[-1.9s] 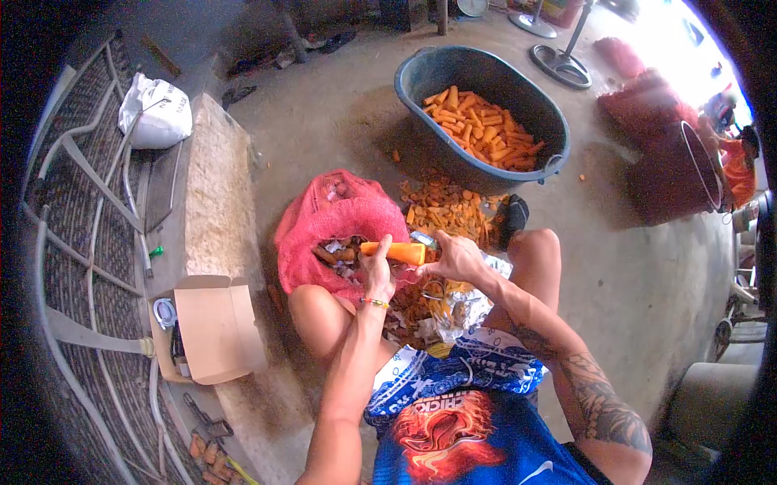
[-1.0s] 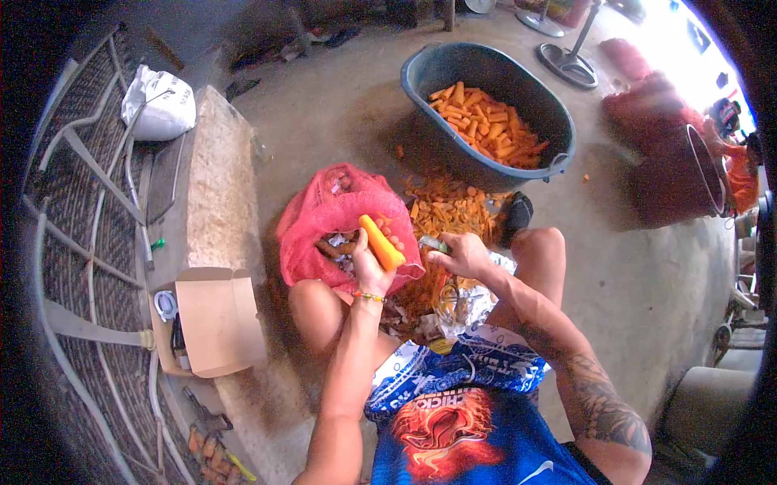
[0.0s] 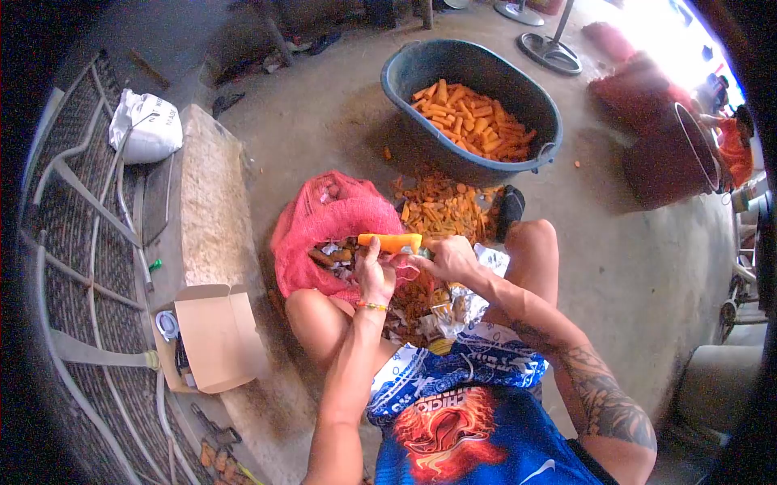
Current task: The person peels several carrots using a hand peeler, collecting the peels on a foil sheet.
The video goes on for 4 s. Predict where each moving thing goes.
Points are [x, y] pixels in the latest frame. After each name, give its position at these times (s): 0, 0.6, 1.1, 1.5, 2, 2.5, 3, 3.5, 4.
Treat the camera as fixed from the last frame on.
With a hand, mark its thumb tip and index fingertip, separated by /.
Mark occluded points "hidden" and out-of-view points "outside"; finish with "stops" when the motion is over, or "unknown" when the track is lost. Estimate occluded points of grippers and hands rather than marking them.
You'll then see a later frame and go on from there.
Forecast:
hand peeler with yellow-green handle: [420, 252] [485, 191] [479, 194] [443, 217] [425, 225] [422, 224] [416, 252] [441, 209] [423, 236]
thick tapered carrot: [391, 242] [406, 258] hidden hidden hidden hidden hidden hidden hidden
medium carrot: hidden hidden hidden hidden hidden [340, 236] [398, 269] [399, 271] [397, 260]
left hand: [372, 238]/[373, 235] [395, 244]/[401, 244] [368, 222]/[372, 220] [327, 249]/[326, 258] [325, 249]/[326, 261] [317, 243]/[329, 236] [394, 243]/[410, 239] [395, 247]/[410, 251] [390, 239]/[405, 241]
right hand: [409, 267]/[426, 251] [471, 198]/[471, 202] [464, 199]/[467, 202] [434, 226]/[447, 220] [421, 234]/[430, 222] [422, 251]/[428, 221] [416, 271]/[420, 244] [433, 223]/[441, 205] [420, 247]/[418, 226]

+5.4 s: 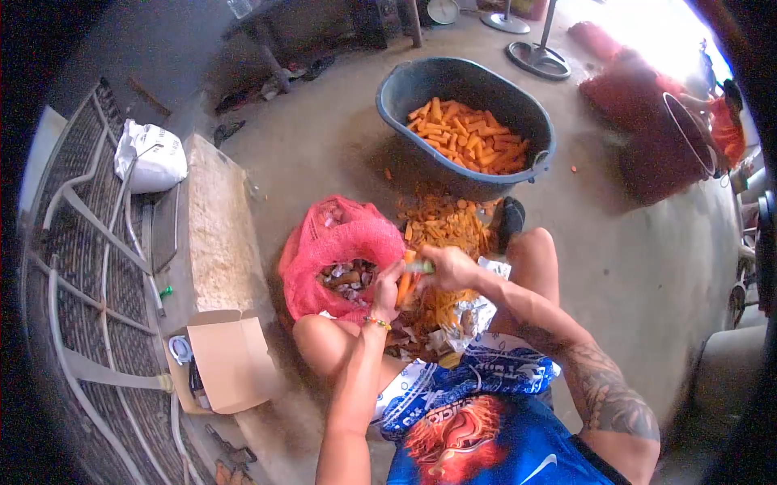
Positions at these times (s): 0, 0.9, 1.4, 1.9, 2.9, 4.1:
hand peeler with yellow-green handle: [420, 267] [434, 222] [421, 263] [424, 257] [422, 267] [488, 229]
medium carrot: [406, 278] [401, 281] [404, 282] [408, 284] [403, 273] [436, 204]
left hand: [397, 258]/[412, 256] [395, 262]/[408, 267] [398, 258]/[414, 259] [411, 274]/[417, 273] [385, 257]/[401, 260] [406, 270]/[413, 280]
right hand: [425, 272]/[421, 251] [426, 237]/[435, 217] [420, 281]/[422, 254] [422, 269]/[420, 258] [412, 294]/[425, 265] [447, 202]/[452, 212]

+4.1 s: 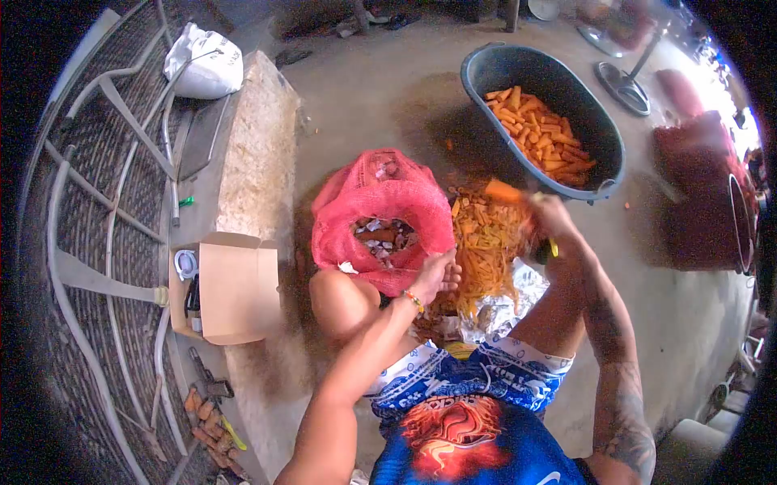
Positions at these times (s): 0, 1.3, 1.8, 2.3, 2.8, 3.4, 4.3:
hand peeler with yellow-green handle: [549, 238] [498, 220] [484, 224] [496, 210] [463, 252] [478, 219] [488, 208]
long slender carrot: hidden [388, 233] [437, 248] [445, 258] [443, 256] [438, 255] [441, 264]
left hand: [452, 249]/[455, 261] [382, 222]/[385, 222] [432, 229]/[444, 231] [440, 243]/[457, 239] [443, 233]/[454, 226] [434, 237]/[446, 227] [441, 238]/[457, 241]
right hand: [519, 196]/[518, 207] [496, 244]/[506, 223] [468, 252]/[480, 229] [484, 232]/[489, 214] [463, 264]/[470, 243] [470, 237]/[482, 216] [477, 225]/[491, 210]

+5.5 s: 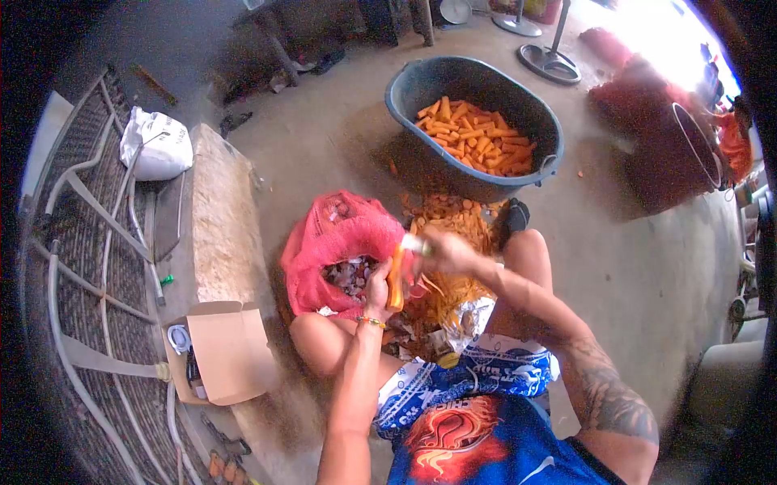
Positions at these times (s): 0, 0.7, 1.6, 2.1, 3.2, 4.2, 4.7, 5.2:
hand peeler with yellow-green handle: [418, 245] [440, 205] [420, 259] [413, 263] [415, 261] [425, 247] [428, 248] [455, 212]
long slender carrot: [396, 278] [397, 281] [397, 278] [398, 274] [396, 273] [397, 254] [389, 274] [451, 140]
left hand: [387, 256]/[404, 259] [387, 260]/[405, 264] [382, 260]/[401, 257] [389, 255]/[403, 253] [385, 253]/[398, 248] [374, 259]/[382, 252] [373, 270]/[378, 268] [420, 192]/[427, 186]
right hand: [417, 263]/[422, 241] [434, 217]/[449, 205] [416, 264]/[421, 262] [412, 296]/[417, 262] [409, 281]/[416, 261] [412, 260]/[422, 247] [420, 256]/[429, 255] [449, 219]/[447, 222]

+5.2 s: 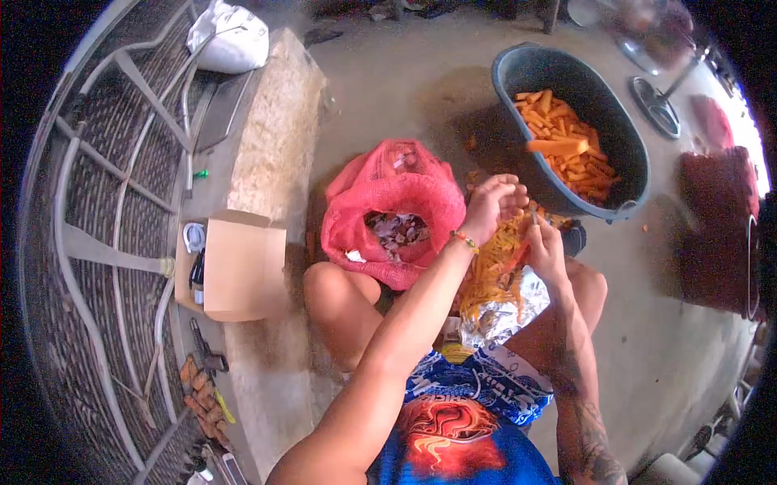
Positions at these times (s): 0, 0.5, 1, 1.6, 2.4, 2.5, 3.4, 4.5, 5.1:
hand peeler with yellow-green handle: [534, 221] [492, 238] [481, 247] [479, 249] [486, 245] [486, 244] [499, 224] [520, 219] [518, 216]
short stubby carrot: hidden hidden hidden hidden [448, 263] [449, 261] [456, 262] [450, 250] [454, 248]
left hand: [507, 183]/[515, 180] [387, 235]/[383, 230] [382, 235]/[379, 235] [389, 228]/[384, 225] [454, 267]/[464, 244] [456, 267]/[464, 240] [451, 245]/[461, 261] [446, 236]/[459, 248] [445, 234]/[464, 239]
right hand: [526, 226]/[520, 226] [488, 246]/[495, 233] [477, 254]/[485, 245] [481, 255]/[485, 247] [480, 247]/[474, 245] [479, 252]/[474, 246] [486, 241]/[494, 221] [498, 229]/[506, 219] [500, 228]/[507, 216]

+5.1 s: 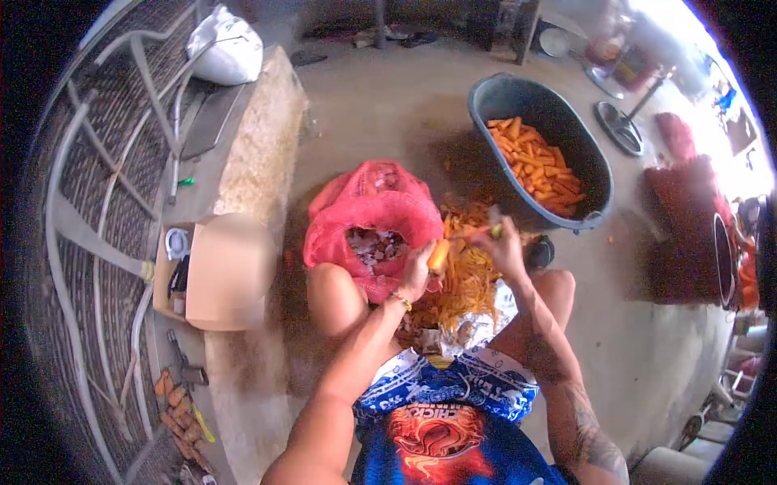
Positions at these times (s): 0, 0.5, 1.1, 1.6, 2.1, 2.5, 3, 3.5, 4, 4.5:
hand peeler with yellow-green handle: [495, 226] [509, 218] [506, 217] [474, 244] [492, 220] [462, 253] [461, 258] [522, 213] [479, 234] [471, 236]
short stubby carrot: [438, 255] [441, 260] [441, 261] [445, 264] [443, 261] [448, 260] [450, 263] [561, 161] hidden hidden
left hand: [431, 242]/[447, 248] [435, 241]/[448, 257] [435, 245]/[451, 253] [439, 249]/[452, 253] [431, 244]/[445, 251] [436, 247]/[453, 254] [438, 249]/[452, 252] [407, 241]/[402, 246] [359, 239]/[354, 239] [354, 242]/[348, 238]
right hand: [479, 237]/[485, 225] [486, 225]/[500, 217] [487, 226]/[499, 217] [464, 252]/[473, 234] [483, 230]/[499, 220] [450, 279]/[467, 253] [452, 268]/[464, 266] [513, 215]/[514, 219] [478, 242]/[487, 224] [473, 243]/[480, 230]

